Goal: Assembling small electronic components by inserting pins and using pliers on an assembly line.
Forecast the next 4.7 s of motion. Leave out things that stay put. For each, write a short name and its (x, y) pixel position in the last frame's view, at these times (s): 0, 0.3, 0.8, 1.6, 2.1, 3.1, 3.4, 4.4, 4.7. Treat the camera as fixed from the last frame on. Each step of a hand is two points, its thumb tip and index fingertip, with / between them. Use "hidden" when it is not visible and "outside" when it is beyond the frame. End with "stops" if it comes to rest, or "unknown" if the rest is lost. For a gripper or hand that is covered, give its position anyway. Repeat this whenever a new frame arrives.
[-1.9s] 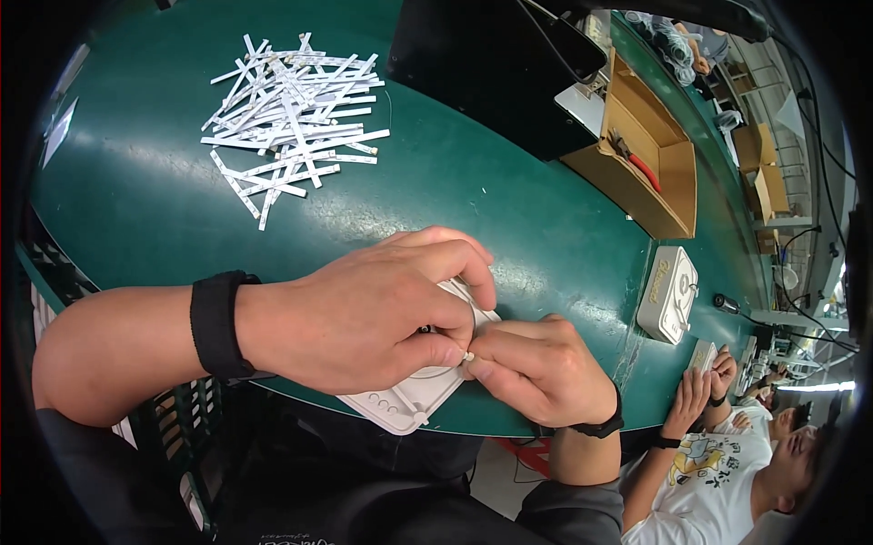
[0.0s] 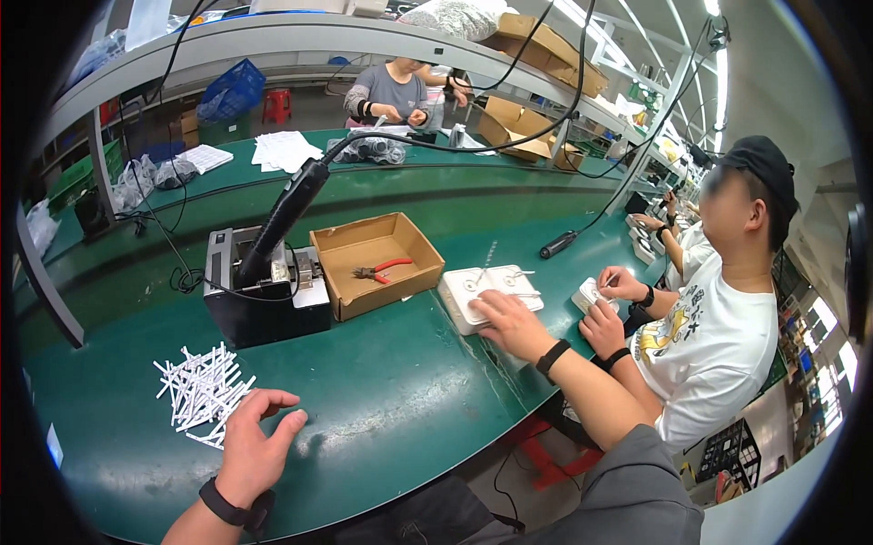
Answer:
white record-player-shaped device: (471, 297) (515, 273) stops
thin white LED strip with connector: hidden hidden hidden hidden hidden (231, 444) (225, 450) (348, 426) (355, 441)
right hand: (482, 335)/(472, 305) (503, 302)/(498, 277) (374, 413)/(361, 401) (374, 430)/(359, 417) (388, 371)/(380, 360) (380, 375)/(375, 362) (370, 381)/(367, 366) (360, 413)/(343, 409) (359, 421)/(344, 415)

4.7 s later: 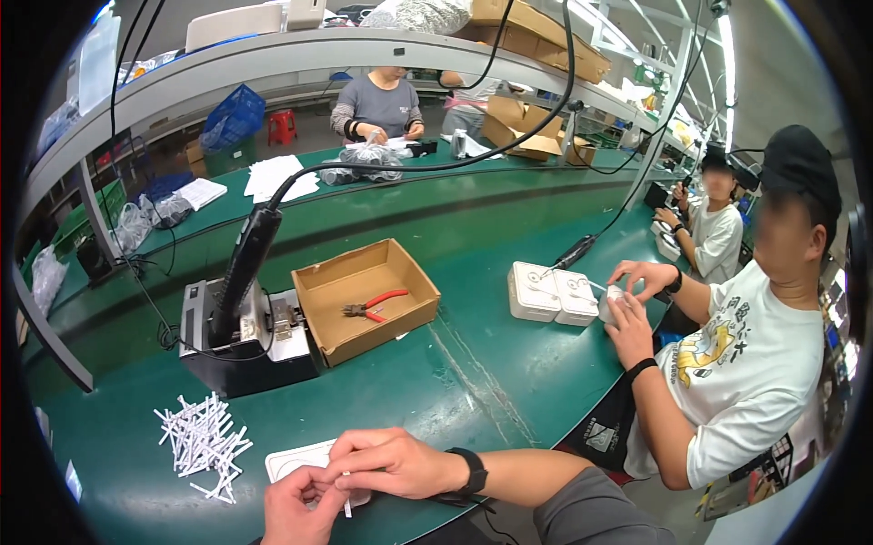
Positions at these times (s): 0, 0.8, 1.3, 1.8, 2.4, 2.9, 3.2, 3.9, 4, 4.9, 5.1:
white record-player-shaped device: (311, 470) (333, 475) (331, 481) (333, 475) (312, 451) (312, 471) (317, 470) (320, 467) (323, 465) (332, 474) (313, 462)
thin white LED strip with connector: (345, 496) (361, 408) (358, 423) (359, 414) (371, 500) (363, 425) (362, 433) (347, 447) (352, 442) hidden hidden
left hand: (338, 484)/(336, 481) (323, 494)/(331, 457) (321, 488)/(329, 463) (335, 485)/(318, 444) (318, 508)/(300, 444) (307, 490)/(305, 466) (304, 483)/(309, 466) (309, 487)/(322, 475) (311, 487)/(323, 476) (327, 471)/(324, 467) (322, 477)/(317, 469)
right hand: (344, 480)/(329, 473) (347, 388)/(340, 394) (345, 403)/(337, 410) (358, 420)/(351, 426) (380, 491)/(379, 493) (366, 433)/(365, 436) (364, 437)/(361, 438) (355, 447)/(349, 446) (350, 445)/(346, 447) (326, 429)/(330, 427) (337, 437)/(335, 429)

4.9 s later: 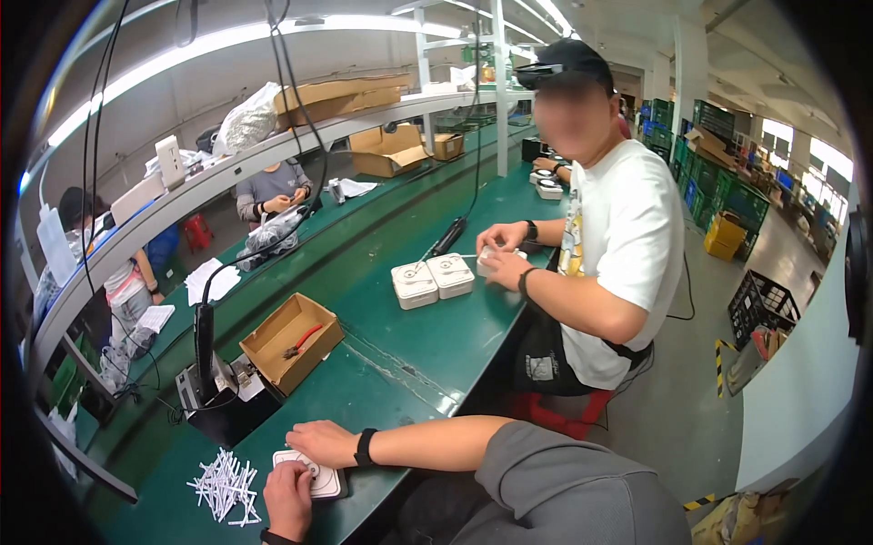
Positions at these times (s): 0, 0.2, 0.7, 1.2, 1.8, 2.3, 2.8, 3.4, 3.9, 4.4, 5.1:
thin white LED strip with connector: hidden hidden hidden (306, 426) (307, 454) (310, 455) (315, 456) (314, 452) (307, 451) (310, 465) (306, 462)
left hand: (307, 475)/(303, 472) (306, 481)/(301, 476) (331, 466)/(326, 462) (333, 481)/(320, 477) (310, 476)/(303, 471) stops
right hand: (297, 446)/(301, 445) (307, 449)/(306, 446) (332, 435)/(336, 437) (310, 426)/(315, 438) (308, 451)/(311, 459) (314, 460)/(314, 459) (315, 457)/(325, 461) (313, 458)/(310, 455) (312, 460)/(310, 457) (316, 467)/(314, 462) (309, 467)/(305, 459)

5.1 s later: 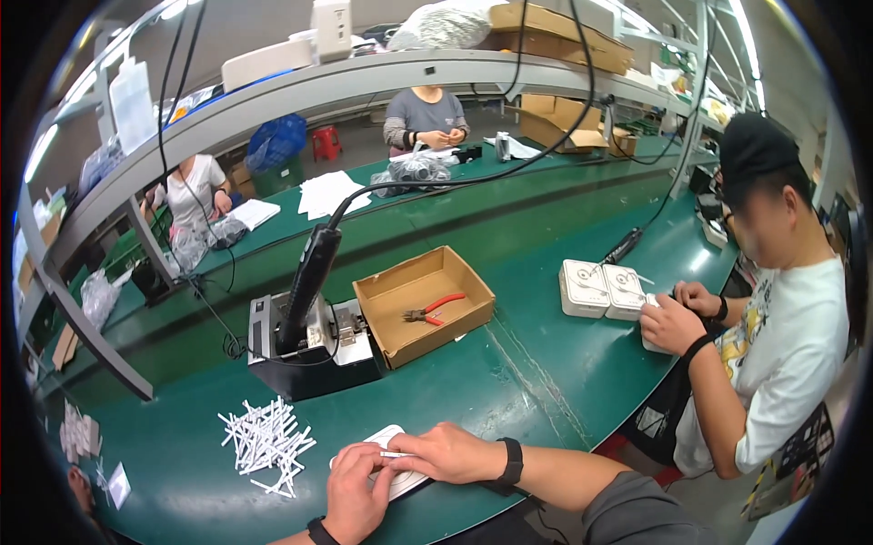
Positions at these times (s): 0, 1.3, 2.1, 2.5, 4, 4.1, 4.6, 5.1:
white record-player-shaped device: (382, 462) (394, 461) (365, 463) (344, 472) (390, 461) (387, 464) (388, 475) (540, 342)
thin white LED strip with connector: (396, 455) (386, 456) (453, 430) (419, 460) hidden hidden hidden hidden
left hand: (393, 469)/(388, 464) (381, 467)/(378, 463) (399, 463)/(396, 459) (400, 466)/(398, 462) (393, 480)/(389, 476) (388, 481)/(385, 476) (341, 460)/(339, 456) (330, 459)/(329, 457)
right hand: (396, 463)/(394, 451) (390, 466)/(398, 455) (449, 438)/(446, 437) (426, 463)/(425, 461) (411, 472)/(417, 472) (410, 474)/(412, 470) (427, 496)/(373, 442) (529, 377)/(557, 329)

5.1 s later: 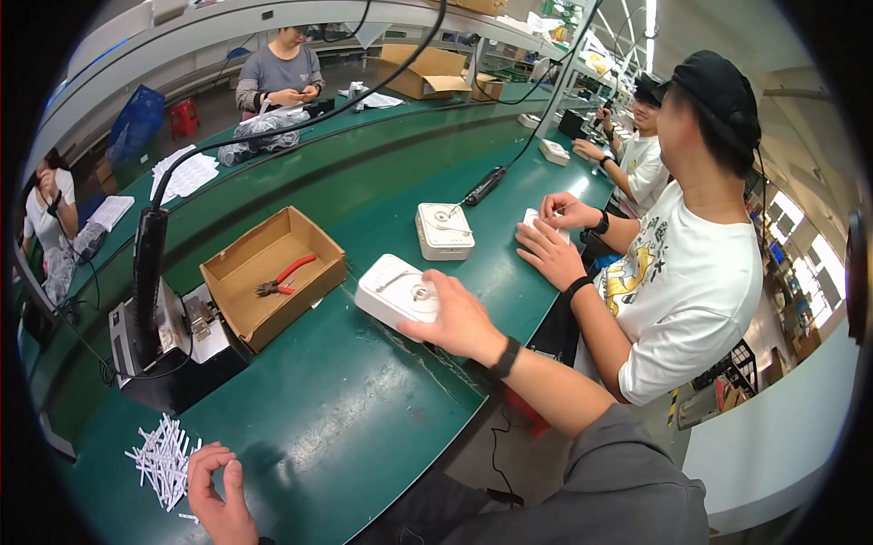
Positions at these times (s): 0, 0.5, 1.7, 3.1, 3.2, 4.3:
white record-player-shaped device: (398, 294) (418, 225) hidden (436, 227) stops
left hand: (230, 469)/(229, 466) (268, 482)/(262, 475) outside outside outside outside
right hand: (401, 332)/(422, 276) (419, 257)/(435, 228) (314, 410)/(317, 396) (326, 443)/(318, 424) (325, 443)/(317, 424) (315, 407)/(316, 401)

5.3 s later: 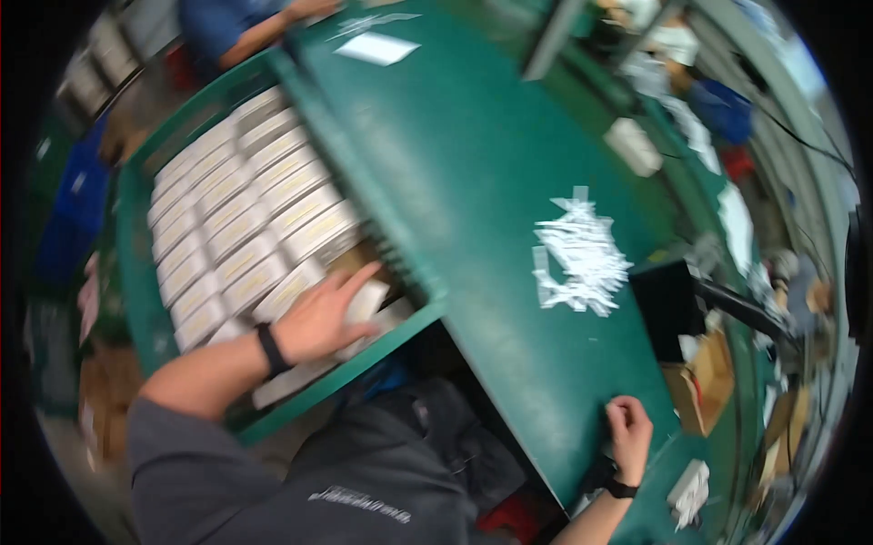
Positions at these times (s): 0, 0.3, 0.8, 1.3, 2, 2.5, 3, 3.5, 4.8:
white record-player-shaped device: (360, 305) (330, 294) (602, 373) (608, 395) stops
thin white LED strip with connector: hidden hidden hidden hidden (565, 203) (575, 175) (634, 178) hidden (659, 401)
left hand: (369, 328)/(370, 268) (311, 293)/(333, 244) (564, 383)/(619, 389) (605, 375)/(631, 355) (566, 190)/(572, 189) (566, 151)/(569, 153) (613, 150)/(621, 150) (637, 321)/(654, 314) (592, 370)/(611, 363)
right hand: (609, 406)/(612, 406) (605, 407)/(610, 405) (678, 420)/(667, 411) (643, 407)/(633, 402) (640, 409)/(632, 404) (639, 401)/(632, 400) (655, 414)/(645, 413) (648, 506)/(644, 500) (662, 420)/(657, 413)

